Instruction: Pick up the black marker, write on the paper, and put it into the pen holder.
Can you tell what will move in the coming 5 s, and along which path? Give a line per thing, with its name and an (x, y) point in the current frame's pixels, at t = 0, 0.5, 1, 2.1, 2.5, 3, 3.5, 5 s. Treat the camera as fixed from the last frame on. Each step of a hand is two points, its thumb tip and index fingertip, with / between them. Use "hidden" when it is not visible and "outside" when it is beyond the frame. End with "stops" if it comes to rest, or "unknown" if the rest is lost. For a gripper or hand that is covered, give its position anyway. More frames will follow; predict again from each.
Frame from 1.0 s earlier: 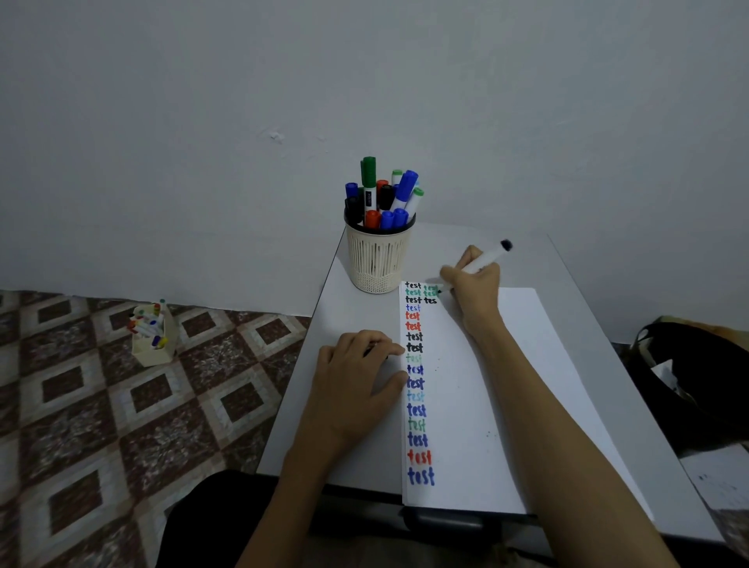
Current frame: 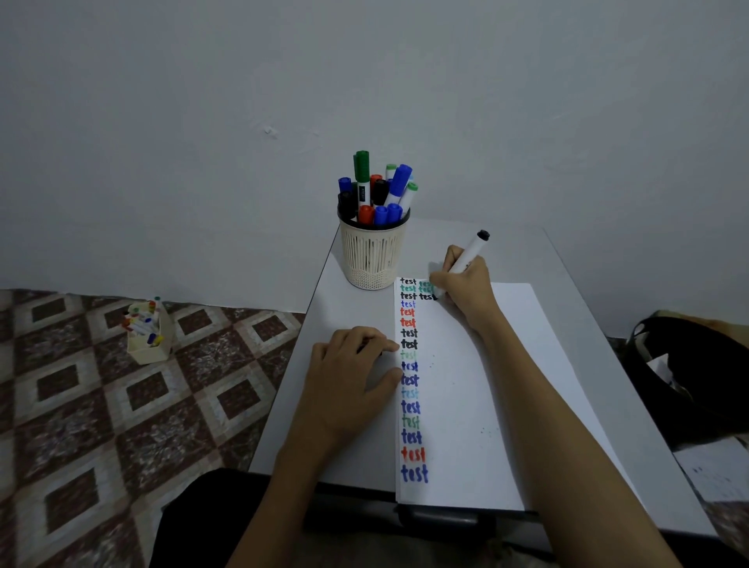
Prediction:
black marker with white barrel: (463, 260) (472, 263) (467, 330) (437, 367) (412, 356) (436, 166) (372, 185) (396, 190)
black marker cap: (364, 343) (366, 350) (375, 348) (381, 365) (372, 355) (455, 113) (375, 153) (407, 157)
white paper with colored writing: (480, 392) (480, 392) (480, 392) (480, 392) (480, 392) (480, 392) (480, 392) (500, 394)
left hand: (398, 367)/(395, 348) (376, 352)/(373, 344) (381, 349)/(386, 332) (385, 361)/(390, 349) (374, 350)/(382, 337) (378, 355)/(366, 328) (374, 353)/(363, 322) (416, 508)/(418, 436)
right hand: (432, 278)/(450, 275) (447, 255)/(452, 256) (454, 328)/(475, 322) (421, 353)/(418, 358) (398, 362)/(400, 341) (423, 163)/(463, 87) (377, 174)/(378, 143) outside/(593, 455)

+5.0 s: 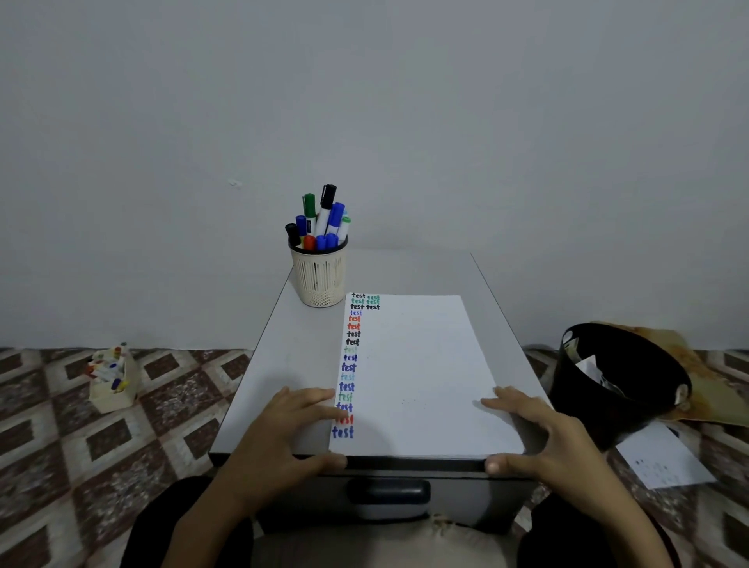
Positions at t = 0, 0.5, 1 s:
white paper with colored writing: (414, 369) (412, 358) (404, 324)
left hand: (348, 459)/(350, 405) (345, 436)/(347, 405) (341, 381)/(341, 358)
right hand: (490, 482)/(477, 401) (479, 448)/(472, 407) (452, 388)/(450, 363)

